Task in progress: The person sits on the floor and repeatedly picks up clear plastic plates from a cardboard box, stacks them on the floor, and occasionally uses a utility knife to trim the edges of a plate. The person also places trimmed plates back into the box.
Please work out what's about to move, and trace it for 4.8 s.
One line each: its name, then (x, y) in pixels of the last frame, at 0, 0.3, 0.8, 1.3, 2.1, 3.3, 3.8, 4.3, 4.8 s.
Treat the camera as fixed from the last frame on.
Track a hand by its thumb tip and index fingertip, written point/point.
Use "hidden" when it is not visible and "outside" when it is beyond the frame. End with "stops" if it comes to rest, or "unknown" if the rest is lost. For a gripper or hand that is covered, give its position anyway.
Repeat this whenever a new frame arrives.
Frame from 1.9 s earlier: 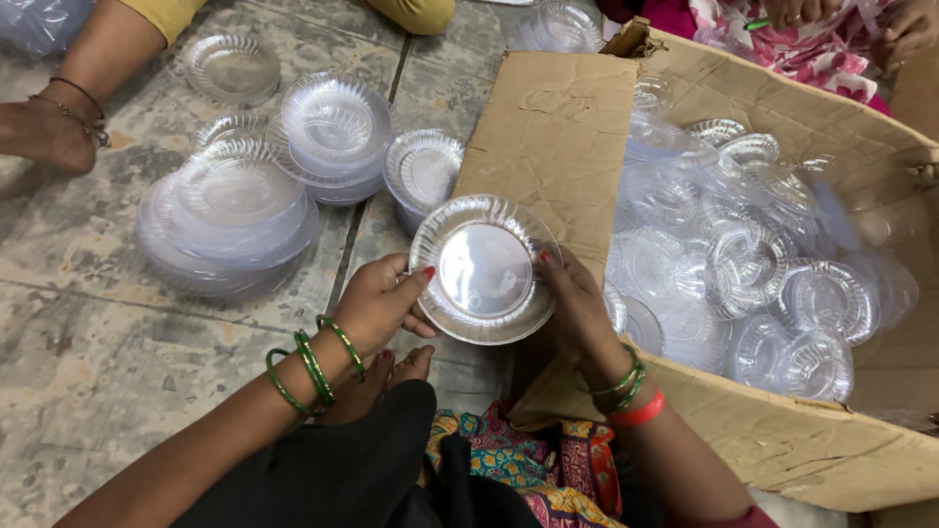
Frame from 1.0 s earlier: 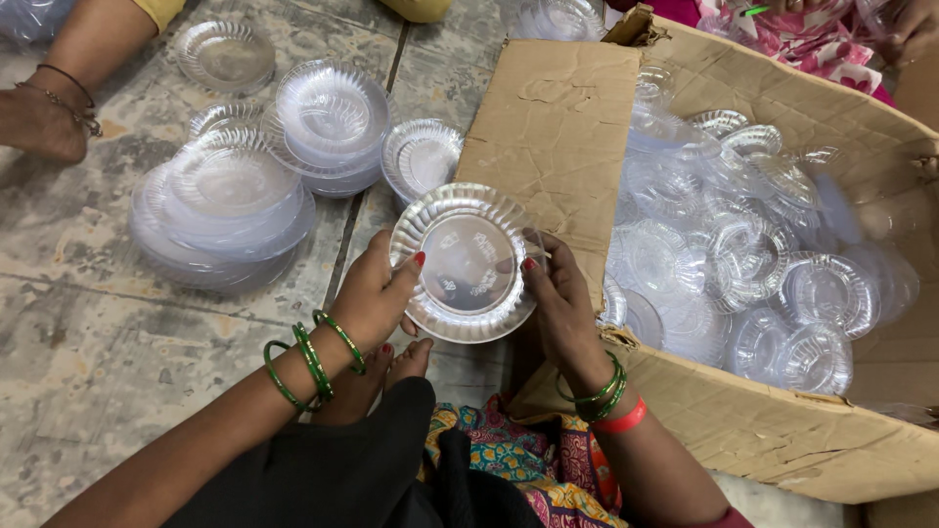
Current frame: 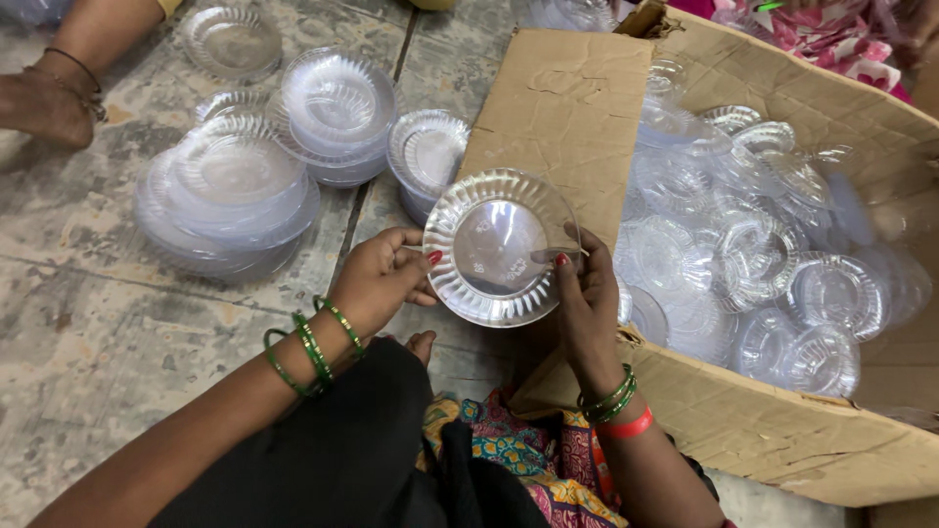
clear plastic plate: (502, 248) (482, 250) (321, 185) (210, 157) (230, 161) (227, 166) (240, 163) (329, 114) (545, 252)
left hand: (427, 257)/(434, 246) (412, 253)/(416, 241) (267, 217)/(257, 203) (155, 169)/(149, 172) (187, 179)/(136, 164) (248, 206)/(243, 199) (214, 167)/(223, 165) (257, 150)/(270, 141) (434, 311)/(449, 264)
right hand: (560, 258)/(566, 226) (547, 265)/(550, 230) (543, 270)/(539, 237) (543, 269)/(539, 239) (543, 278)/(536, 246) (733, 275)/(729, 264) (745, 275)/(739, 263) (649, 247)/(612, 236) (600, 285)/(591, 251)

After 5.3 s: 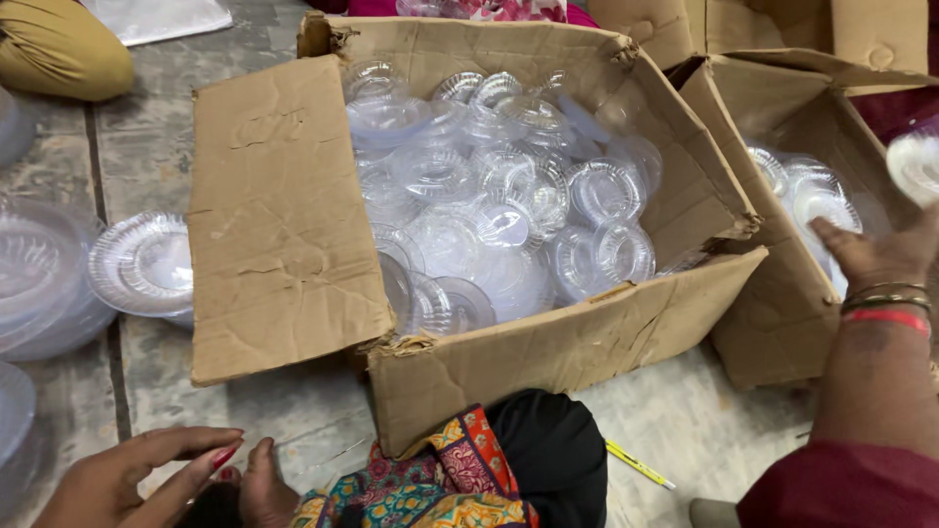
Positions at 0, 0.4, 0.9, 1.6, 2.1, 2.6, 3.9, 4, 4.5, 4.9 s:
clear plastic plate: hidden hidden hidden (636, 204) (445, 322) (436, 314) (426, 324) (426, 324) (416, 321) (416, 320)
left hand: (208, 468)/(222, 439) (202, 485)/(219, 460) (226, 475)/(242, 442) (409, 211)/(429, 209) (400, 243)/(427, 259) (387, 255)/(405, 262) (401, 273)/(412, 272) (396, 274)/(409, 272) (384, 272)/(395, 284) (382, 269)/(392, 278)
right hand: (924, 175)/(866, 181) (589, 234)/(596, 212) (628, 255)/(647, 236) (624, 259)/(669, 209) (459, 422)/(501, 326) (533, 346)/(564, 298) (430, 415)/(431, 372) (465, 385)/(497, 340) (485, 366)/(514, 311) (487, 371)/(526, 309)

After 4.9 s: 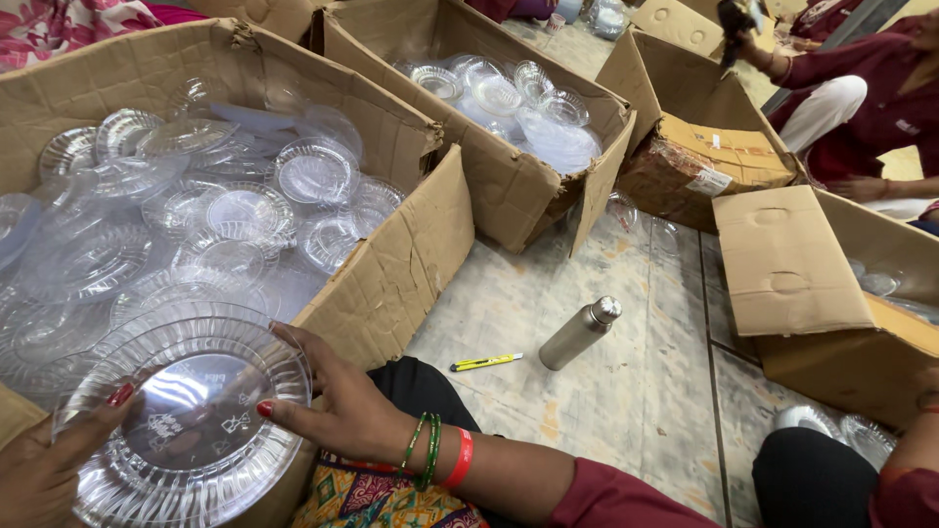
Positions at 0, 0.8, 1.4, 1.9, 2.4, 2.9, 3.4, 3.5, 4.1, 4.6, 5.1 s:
clear plastic plate: (185, 418) (181, 421) (179, 419) (172, 421) (177, 428) (172, 429) (169, 428) (168, 426) (154, 431) (151, 433) (266, 426)
left hand: (118, 396)/(145, 395) (110, 397)/(150, 394) (104, 391)/(155, 399) (81, 385)/(128, 392) (97, 382)/(140, 388) (93, 381)/(130, 384) (108, 379)/(147, 376) (112, 378)/(152, 374) (98, 382)/(124, 383) (115, 401)/(134, 385) (212, 439)/(232, 400)
right hand: (265, 411)/(277, 327) (272, 408)/(261, 330) (272, 415)/(255, 331) (268, 425)/(264, 330) (280, 388)/(274, 343) (276, 388)/(271, 350) (276, 396)/(268, 350) (274, 400)/(265, 346) (252, 447)/(237, 342) (245, 474)/(229, 389) (354, 315)/(316, 321)

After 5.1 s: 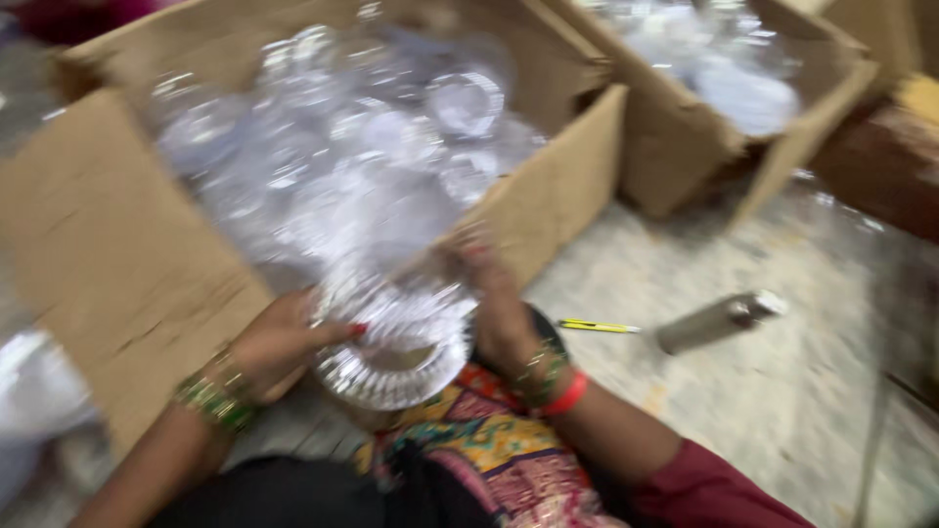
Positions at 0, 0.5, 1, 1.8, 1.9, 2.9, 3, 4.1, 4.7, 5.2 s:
clear plastic plate: (393, 330) (382, 283) (366, 270) (391, 281) (391, 283) (377, 260) (383, 261) (431, 240) (427, 249) (431, 251)
left hand: (353, 329)/(369, 301) (347, 286)/(358, 258) (326, 268)/(340, 251) (347, 266)/(352, 252) (349, 267)/(352, 250) (352, 256)/(358, 251) (354, 258)/(357, 245) (342, 242)/(367, 247) (380, 258)/(394, 249) (384, 262)/(396, 246)
right hand: (482, 250)/(447, 247) (554, 200)/(548, 180) (545, 208)/(544, 188) (485, 247)/(429, 242) (489, 242)/(428, 236) (428, 256)/(435, 233) (438, 249)/(440, 228) (460, 242)/(457, 237) (464, 245)/(454, 227) (459, 248)/(434, 252)

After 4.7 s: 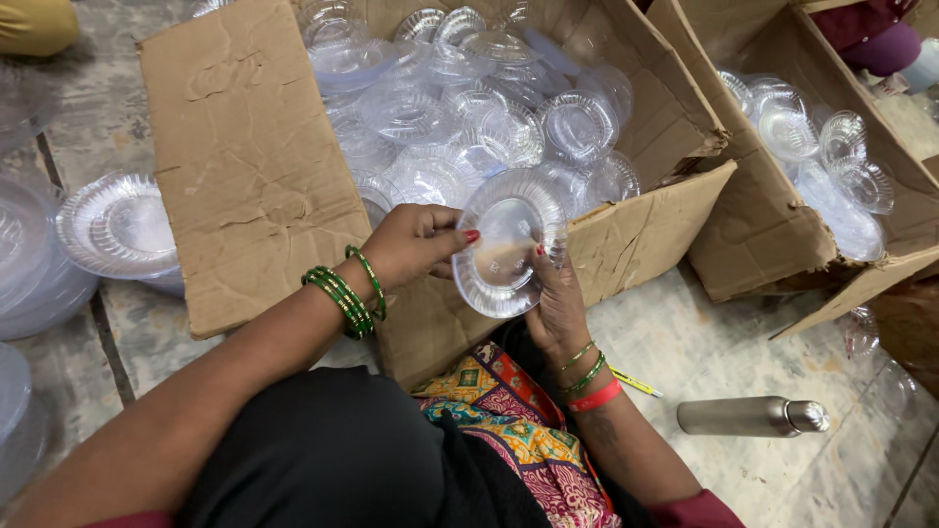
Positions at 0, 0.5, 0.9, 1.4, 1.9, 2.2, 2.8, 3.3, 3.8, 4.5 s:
clear plastic plate: (509, 243) (513, 247) (505, 244) (453, 159) (483, 247) (524, 296) (599, 213) (479, 228) (457, 196) (434, 210)
clear plastic plate: hidden hidden hidden (565, 248) (483, 296) hidden hidden hidden hidden hidden
left hand: (473, 234)/(482, 232) (481, 239)/(487, 229) (462, 237)/(469, 230) (400, 179)/(409, 166) (413, 222)/(422, 214) (379, 218)/(392, 217) (384, 235)/(398, 233) (429, 242)/(438, 232) (408, 219)/(419, 211) (390, 232)/(401, 226)
right hand: (541, 253)/(535, 233) (534, 254)/(508, 250) (541, 252)/(525, 238) (589, 256)/(592, 241) (543, 273)/(522, 269) (566, 271)/(549, 279) (644, 211)/(630, 215) (512, 254)/(544, 196) (540, 231)/(536, 193) (495, 243)/(510, 189)

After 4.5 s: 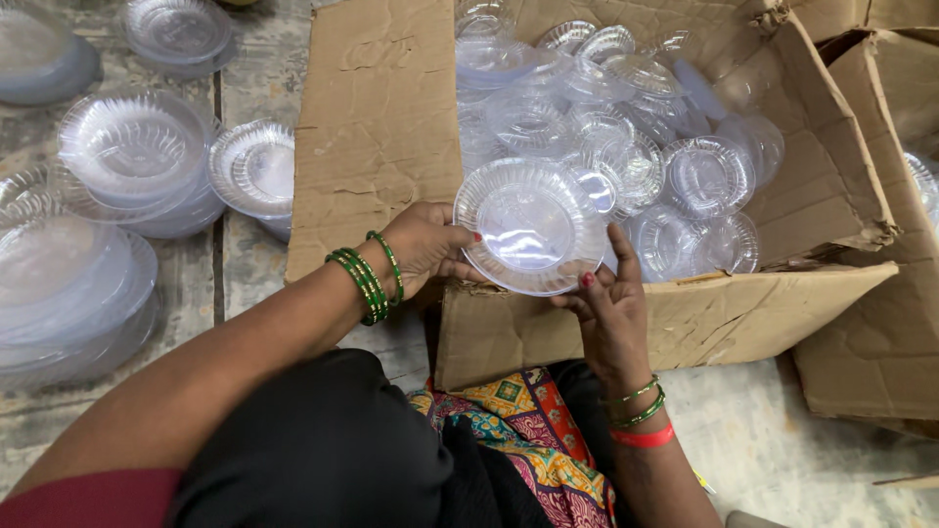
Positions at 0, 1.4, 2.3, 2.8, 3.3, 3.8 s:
clear plastic plate: (530, 227) (484, 224) (221, 124) (133, 153) stops
left hand: (480, 237)/(492, 233) (430, 238)/(446, 237) (268, 174)/(255, 152) (174, 165)/(154, 169) (416, 215)/(380, 190) (457, 227)/(397, 224)
right hand: (581, 277)/(613, 226) outside (657, 255)/(645, 259) (641, 263)/(632, 264) (632, 285)/(626, 287) (620, 279)/(620, 283)

